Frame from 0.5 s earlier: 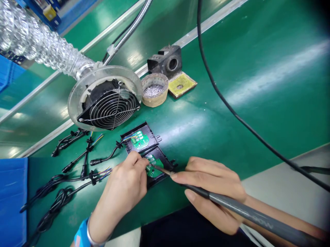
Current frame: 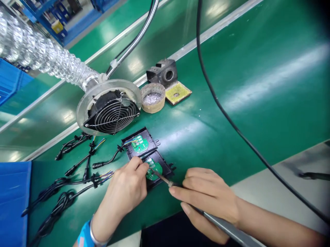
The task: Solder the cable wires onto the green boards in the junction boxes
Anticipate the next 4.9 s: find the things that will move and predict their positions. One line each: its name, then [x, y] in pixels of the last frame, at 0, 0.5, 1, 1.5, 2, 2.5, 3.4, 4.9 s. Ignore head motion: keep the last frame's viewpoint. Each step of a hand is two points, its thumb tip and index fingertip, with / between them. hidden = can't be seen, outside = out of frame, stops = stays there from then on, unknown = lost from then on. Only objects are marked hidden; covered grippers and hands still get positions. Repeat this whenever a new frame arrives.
soldering iron: [206, 215] [216, 199] [188, 175] [172, 154] [171, 181] [166, 189] [168, 188] [168, 172]
black junction box with green board: [155, 171] [155, 171] [150, 173] [166, 163] [151, 160] [140, 169] [141, 170] [139, 167]
black junction box with green board: [140, 144] [140, 144] [140, 144] [139, 161] [160, 183] [158, 191] stops
bundled black power cable: [53, 188] [53, 188] [53, 188] [53, 188] [53, 188] [53, 188] hidden [91, 205]
left hand: [141, 170]/[148, 169] [138, 173]/[146, 173] [143, 192]/[132, 156] [133, 197]/[145, 191] [130, 192]/[137, 184] [94, 188]/[96, 180] outside/[0, 200] [138, 171]/[138, 175]
right hand: [186, 200]/[172, 196] [192, 182]/[180, 172] [166, 166]/[162, 159] [159, 150]/[152, 144] [162, 179]/[153, 173] [154, 181]/[147, 183] [155, 184]/[148, 182] [143, 169]/[142, 158]

